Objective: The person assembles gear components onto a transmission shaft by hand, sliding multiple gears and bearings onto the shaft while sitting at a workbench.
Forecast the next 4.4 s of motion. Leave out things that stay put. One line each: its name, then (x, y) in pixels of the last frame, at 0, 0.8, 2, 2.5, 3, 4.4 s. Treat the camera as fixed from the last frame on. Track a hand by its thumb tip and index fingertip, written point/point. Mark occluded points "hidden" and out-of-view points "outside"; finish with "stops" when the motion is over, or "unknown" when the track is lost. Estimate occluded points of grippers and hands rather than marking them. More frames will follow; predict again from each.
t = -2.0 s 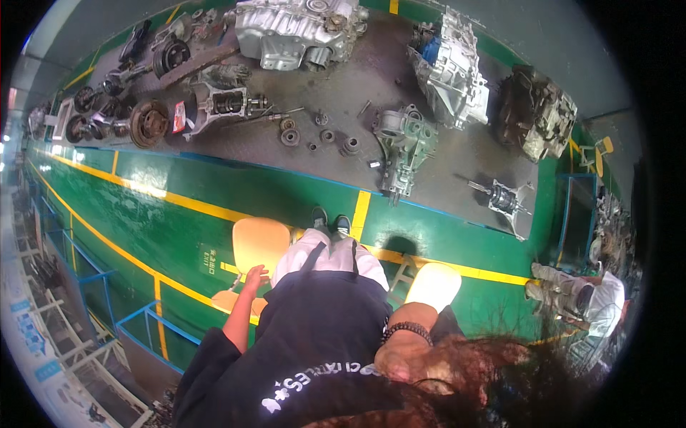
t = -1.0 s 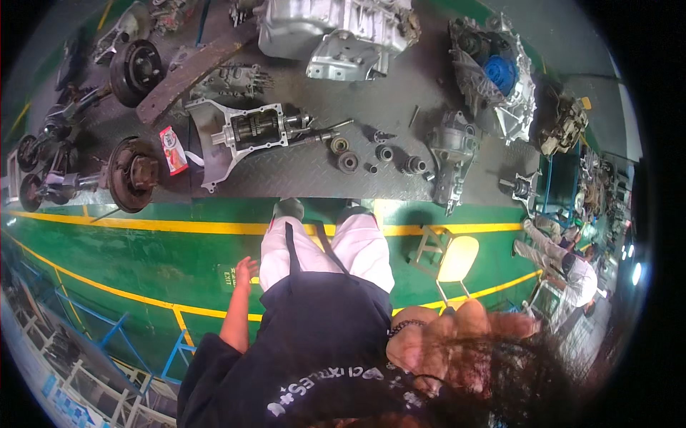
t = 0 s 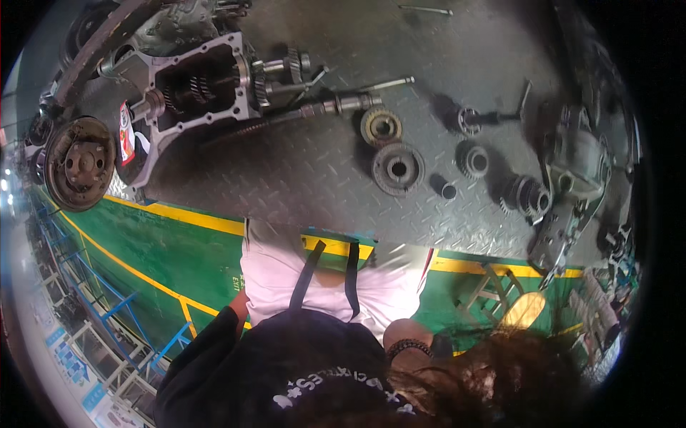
left hand: (263, 276)/(262, 269) (265, 278)/(256, 264) (262, 279)/(257, 258) (258, 258)/(252, 239) (329, 214)/(330, 204) (319, 207)/(320, 188)
right hand: outside/(524, 409) (332, 427)/(344, 417) (397, 297)/(408, 265) (580, 238)/(575, 214) (518, 175)/(570, 190) (505, 167)/(542, 169)

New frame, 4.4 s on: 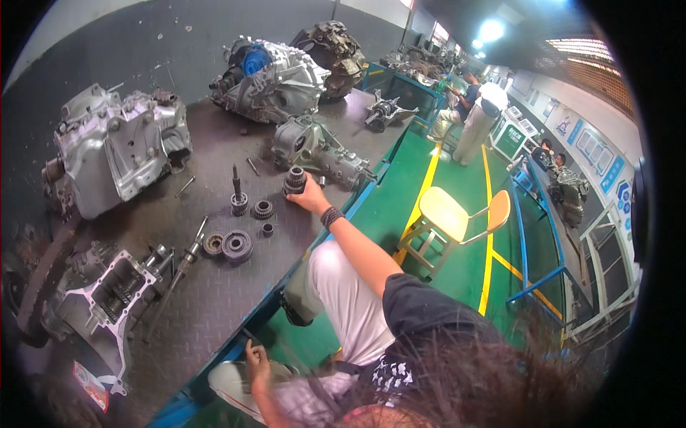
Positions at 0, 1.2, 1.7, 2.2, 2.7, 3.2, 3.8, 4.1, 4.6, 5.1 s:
long splined transmission shaft: (175, 280) (175, 280) (175, 280) (175, 280) (171, 292) (186, 304) (196, 320) (200, 322) stops
left hand: (264, 348)/(252, 341) outside (252, 400)/(221, 395) (192, 265)/(184, 246) (188, 272)/(177, 258) (195, 286)/(185, 273) (207, 311)/(199, 293) (213, 308)/(199, 288) (222, 304)/(204, 278) (216, 304)/(200, 282)
right hand: (286, 195)/(299, 168) (313, 185)/(284, 190) (249, 237)/(248, 254) (221, 250)/(215, 238) (210, 244)/(202, 225) (226, 263)/(211, 225) (224, 280)/(212, 274) (230, 282)/(216, 279) (235, 282)/(215, 276) (230, 271)/(213, 269)

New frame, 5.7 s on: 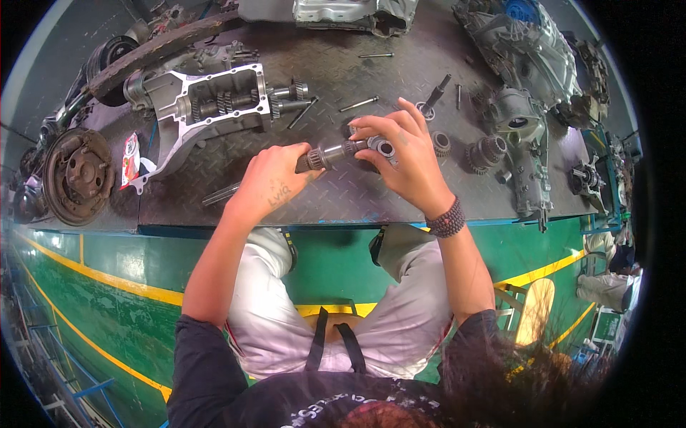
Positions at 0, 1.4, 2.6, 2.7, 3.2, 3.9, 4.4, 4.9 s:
long splined transmission shaft: (294, 167) (244, 133) (249, 146) (247, 148) (240, 133) (255, 124) (259, 118) (315, 102)
left hand: (320, 170)/(306, 150) (267, 107)/(268, 116) (272, 118)/(275, 148) (268, 116)/(273, 148) (268, 109)/(274, 145) (293, 129)/(270, 160) (300, 107)/(285, 139) (347, 96)/(322, 128)
right hand: (366, 150)/(358, 119) (409, 105)/(405, 93) (393, 113)/(386, 105) (390, 115)/(384, 106) (394, 111)/(388, 103) (407, 106)/(401, 98) (408, 101)/(403, 98) (375, 167)/(378, 125)

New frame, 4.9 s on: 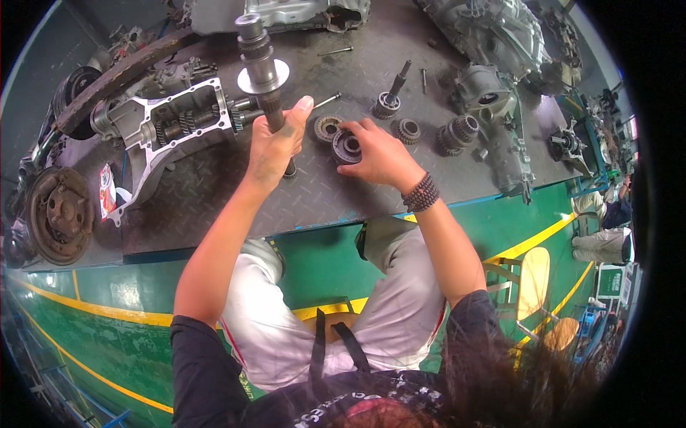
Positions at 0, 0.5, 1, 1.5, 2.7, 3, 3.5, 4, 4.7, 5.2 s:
long splined transmission shaft: (273, 111) (304, 108) (279, 110) (275, 108) (268, 118) (270, 114) (277, 112) (301, 114) (304, 105) (300, 110)
large round steel synchronizer hub: (349, 147) (352, 144) (356, 146) (356, 147) (317, 197) (316, 196) (323, 192) stops
helical gear with synchronizer ring: hidden hidden hidden hidden (365, 155) (365, 155) (359, 151) (372, 108) (261, 26) (274, 63)
left hand: (306, 99)/(286, 136) (326, 105)/(310, 136) (311, 102)/(294, 133) (310, 99)/(293, 132) (306, 106)/(292, 140) (307, 105)/(295, 139) (310, 102)/(296, 134) (320, 105)/(308, 137) (320, 101)/(310, 131) (318, 104)/(312, 131)
right hand: (347, 166)/(344, 123) (343, 161)/(347, 124) (347, 163)/(347, 124) (352, 163)/(346, 127) (324, 217)/(302, 180) (319, 211)/(300, 174) (353, 163)/(352, 126) (388, 90)/(351, 91) (265, 69)/outside (273, 101)/(274, 24)

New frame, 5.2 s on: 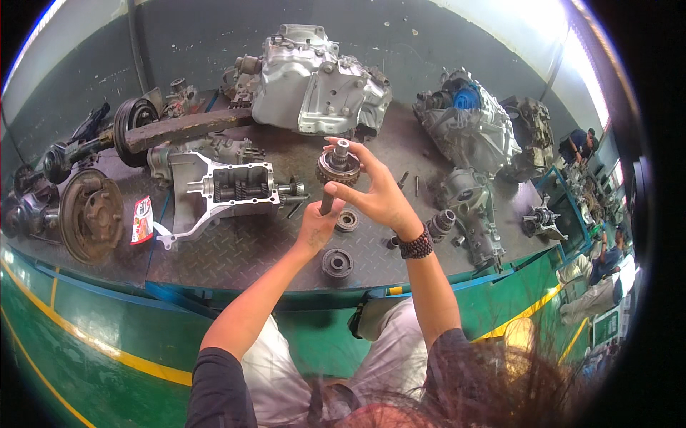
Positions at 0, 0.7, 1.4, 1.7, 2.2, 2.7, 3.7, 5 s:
long splined transmission shaft: (328, 200) (323, 204) (328, 208) (324, 210) (326, 209) (321, 200) (312, 195) (316, 199)
helical gear with synchronizer ring: (339, 167) (336, 168) (348, 169) (344, 173) (346, 171) (329, 166) (317, 162) (321, 163)
dark steel sleeve ring: (346, 221) (346, 221) (346, 221) (346, 221) (346, 221) (346, 221) (348, 222) (365, 212)
right hand: (328, 188)/(334, 139) (322, 187)/(336, 146) (328, 183)/(348, 149) (325, 189)/(342, 150) (325, 189)/(348, 146) (355, 187)/(365, 144) (345, 233)/(348, 202) (359, 219)/(369, 196)

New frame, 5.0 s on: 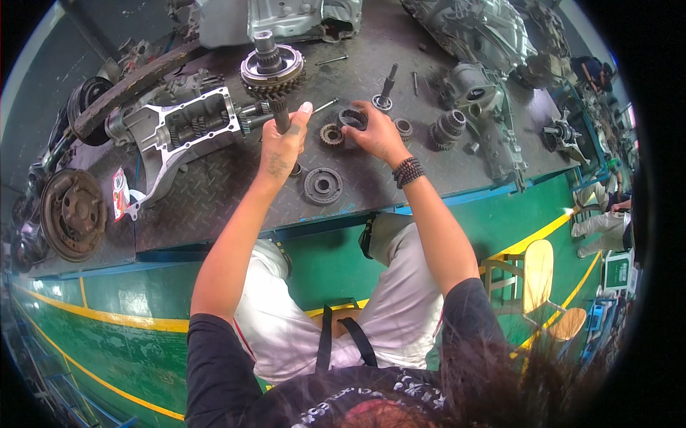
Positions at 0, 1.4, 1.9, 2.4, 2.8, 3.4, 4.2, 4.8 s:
long splined transmission shaft: (281, 116) (299, 117) (296, 120) (288, 116) (281, 122) (279, 120) (287, 115) (287, 114)
helical gear with synchronizer ring: (272, 72) (303, 82) (295, 85) (287, 75) (272, 79) (270, 77) (284, 69) (287, 66)
small brass-colored toothed hub: (332, 135) (259, 22) (262, 51) outside (334, 143) stops
right hand: (347, 128)/(357, 100) (279, 46)/(275, 7) (276, 75)/(274, 22) outside (332, 153)/(333, 125) (448, 102)/(471, 92) (443, 112)/(462, 101) (347, 169)/(343, 140)

